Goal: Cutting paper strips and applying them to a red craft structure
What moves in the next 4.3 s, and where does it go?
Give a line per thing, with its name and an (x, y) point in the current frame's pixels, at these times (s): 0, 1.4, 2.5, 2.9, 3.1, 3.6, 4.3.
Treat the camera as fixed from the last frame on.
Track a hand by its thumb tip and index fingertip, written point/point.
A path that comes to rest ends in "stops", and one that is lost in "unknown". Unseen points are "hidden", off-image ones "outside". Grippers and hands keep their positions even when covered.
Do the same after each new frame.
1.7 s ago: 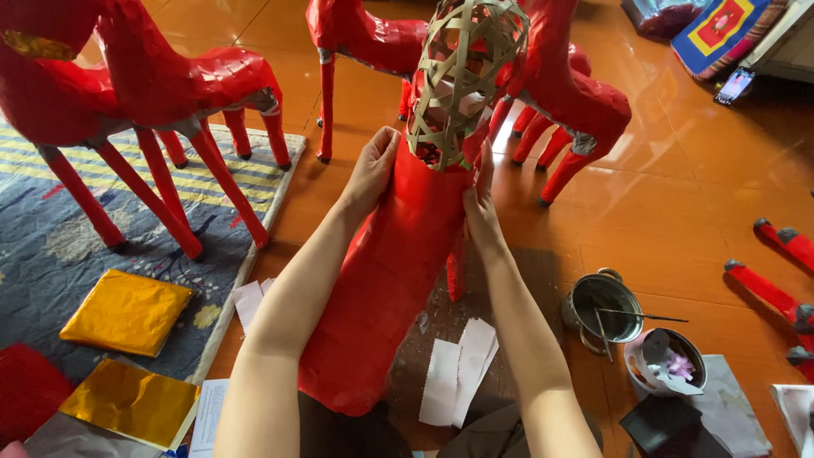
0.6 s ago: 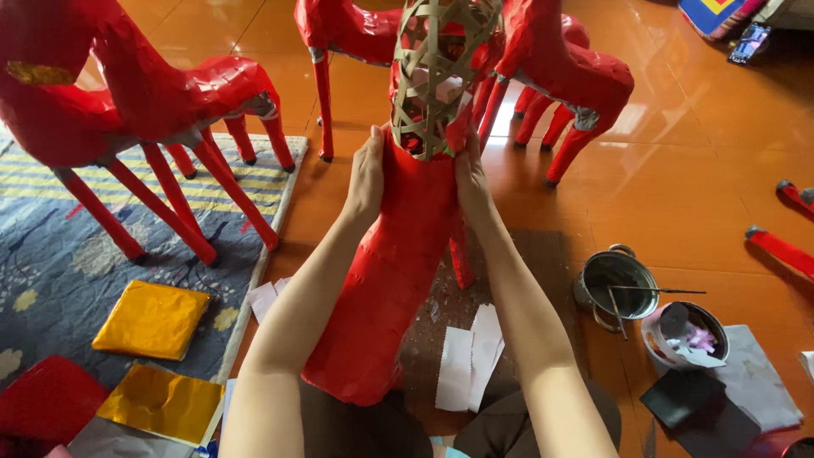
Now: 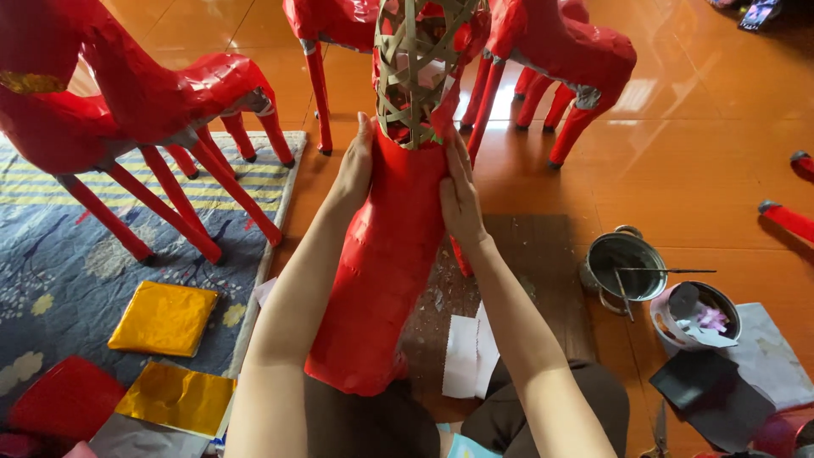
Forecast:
red-and-white paper strip: (460, 356) (470, 340) (455, 336) (451, 332) stops
thin glue stick: (623, 295) (623, 295) (596, 292) (526, 292) (460, 335) (456, 340) (479, 385)
stack of white paper strips: (487, 343) (504, 324) (489, 318) stops
left hand: (362, 110)/(398, 111) (471, 362)/(454, 351) (452, 348)/(449, 335) (452, 347)/(444, 336) (448, 343)/(442, 333) (450, 340)/(443, 341) (445, 334)/(441, 338)
right hand: (449, 176)/(449, 142) (526, 311)/(521, 309) (594, 304)/(581, 303) (533, 338)/(532, 332) (482, 365)/(477, 352) (478, 375)/(468, 359) (499, 417)/(489, 401)

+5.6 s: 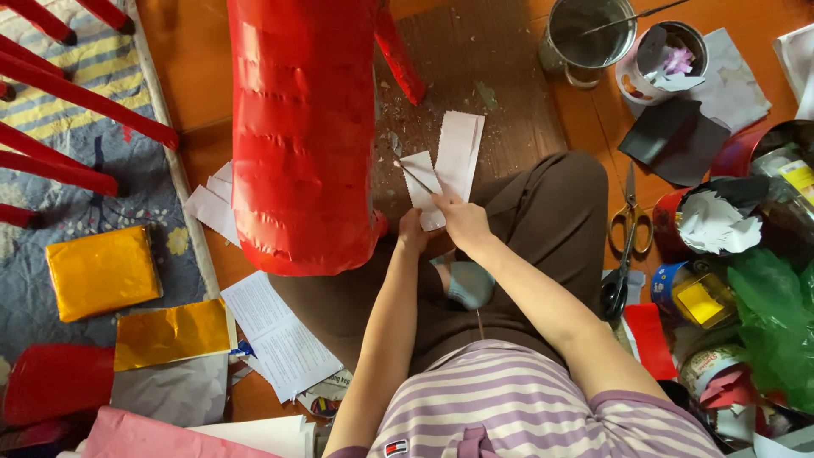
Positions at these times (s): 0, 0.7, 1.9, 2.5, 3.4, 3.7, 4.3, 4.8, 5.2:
red-and-white paper strip: (422, 188) (430, 182) outside outside outside outside outside outside outside
thin glue stick: (418, 179) (609, 15) (580, 54) stops
left hand: (425, 203)/(424, 202) (445, 207)/(429, 192) outside outside outside outside outside outside outside
right hand: (447, 210)/(435, 202) (560, 70)/(565, 60) outside outside outside outside outside outside outside

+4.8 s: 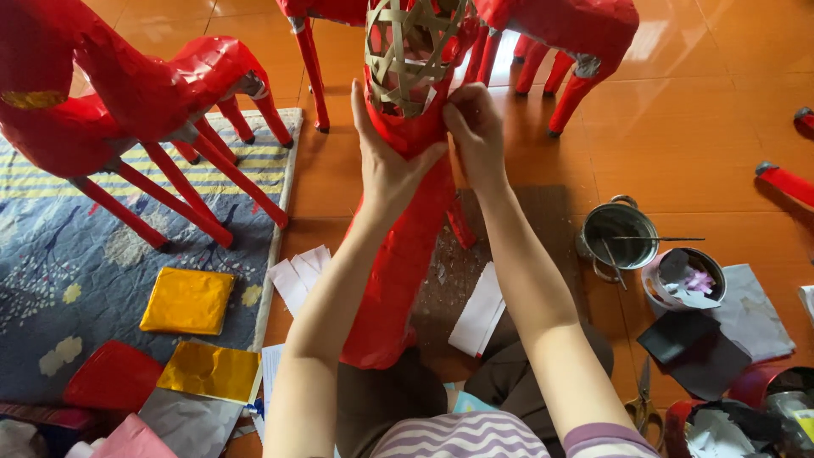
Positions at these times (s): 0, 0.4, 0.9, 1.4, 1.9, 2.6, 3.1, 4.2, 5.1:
long serrated red-and-white paper strips: (287, 285) (287, 285) (287, 285) (287, 285) (287, 285) (261, 304) (248, 316) outside outside
left hand: (443, 146)/(349, 85) (439, 142)/(363, 88) (354, 107)/(392, 97) (334, 164)/(338, 165) (286, 334)/(286, 335) (301, 346)/(299, 341) (311, 352)/(306, 351) (280, 443)/(299, 422) outside/(365, 453)
right hand: (446, 110)/(452, 106) (440, 107)/(450, 106) (431, 141)/(452, 98) (493, 157)/(489, 135) (577, 306)/(564, 304) (587, 314)/(580, 310) (582, 317)/(572, 314) outside/(355, 452) (356, 435)/(348, 422)

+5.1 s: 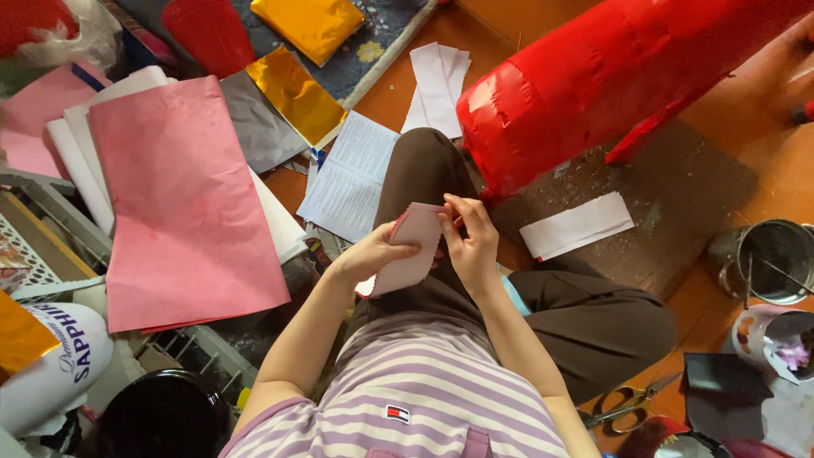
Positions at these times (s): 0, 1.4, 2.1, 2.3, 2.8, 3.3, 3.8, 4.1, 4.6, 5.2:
long serrated red-and-white paper strips: (407, 248) (365, 199) (395, 225) (396, 225) (410, 225) (413, 224) (412, 228) (417, 229) (420, 226) (415, 232)
left hand: (426, 255)/(427, 236) (323, 158)/(382, 158) (376, 202)/(369, 195) (392, 223)/(398, 209) (417, 255)/(414, 231) (416, 245)/(410, 234) (415, 228)/(414, 218) (416, 226)/(426, 215) (419, 220)/(424, 214) (422, 227)/(431, 216)
right hand: (440, 213)/(446, 196) (416, 256)/(409, 255) (419, 234)/(417, 239) (421, 233)/(419, 238) (427, 228)/(426, 233) (430, 226)/(428, 231) (438, 226)/(433, 227) (449, 221)/(443, 220) (445, 230)/(446, 220) (439, 225)/(438, 219)

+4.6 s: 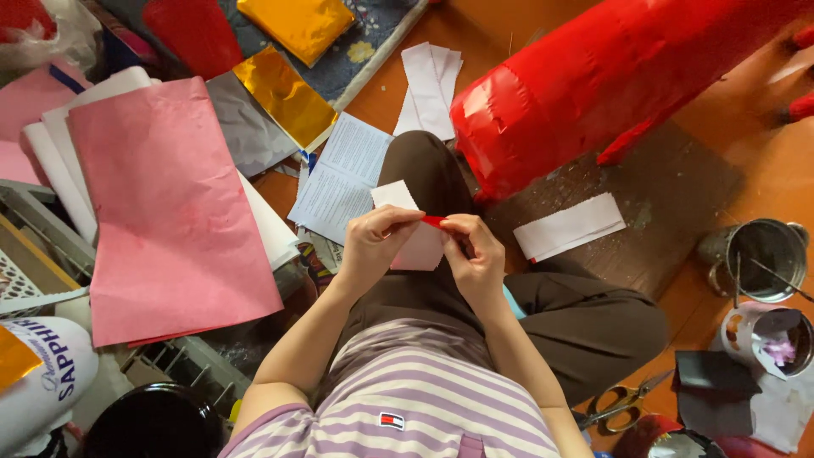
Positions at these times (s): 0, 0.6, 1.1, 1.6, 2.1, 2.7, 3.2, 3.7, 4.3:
long serrated red-and-white paper strips: (417, 229) (412, 235) (408, 238) (389, 211) (402, 251) (428, 277) (433, 268) (433, 267) (444, 256)
left hand: (417, 223)/(423, 217) (419, 230)/(429, 219) (420, 224)/(428, 218) (377, 208)/(430, 235) (363, 171)/(375, 158) (426, 217)/(453, 201) (421, 217)/(461, 210) (444, 248)/(461, 217) (440, 228)/(463, 207)
right hand: (443, 232)/(444, 223) (437, 228)/(436, 222) (438, 228)/(442, 224) (420, 230)/(423, 229) (470, 328)/(468, 328) (441, 242)/(445, 239) (451, 228)/(471, 203) (443, 240)/(468, 208) (456, 237)/(483, 205)

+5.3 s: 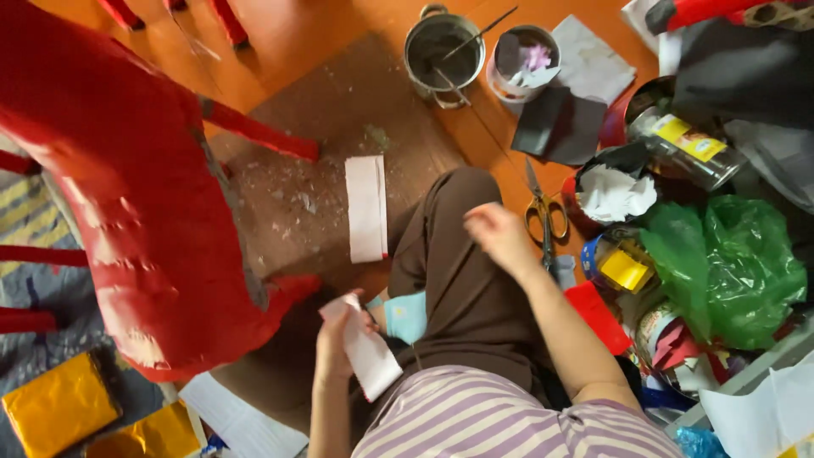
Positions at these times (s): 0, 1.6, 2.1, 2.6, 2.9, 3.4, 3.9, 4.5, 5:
long serrated red-and-white paper strips: (362, 346) (380, 317) (374, 313) (347, 343) (295, 419) outside outside outside outside
gold-handled scissors: (539, 204) hidden hidden (395, 177) (311, 316) outside outside outside outside
left hand: (348, 308)/(359, 292) (366, 291)/(376, 290) (358, 287)/(368, 287) (319, 317)/(331, 301) (245, 414)/(255, 358) outside outside outside outside

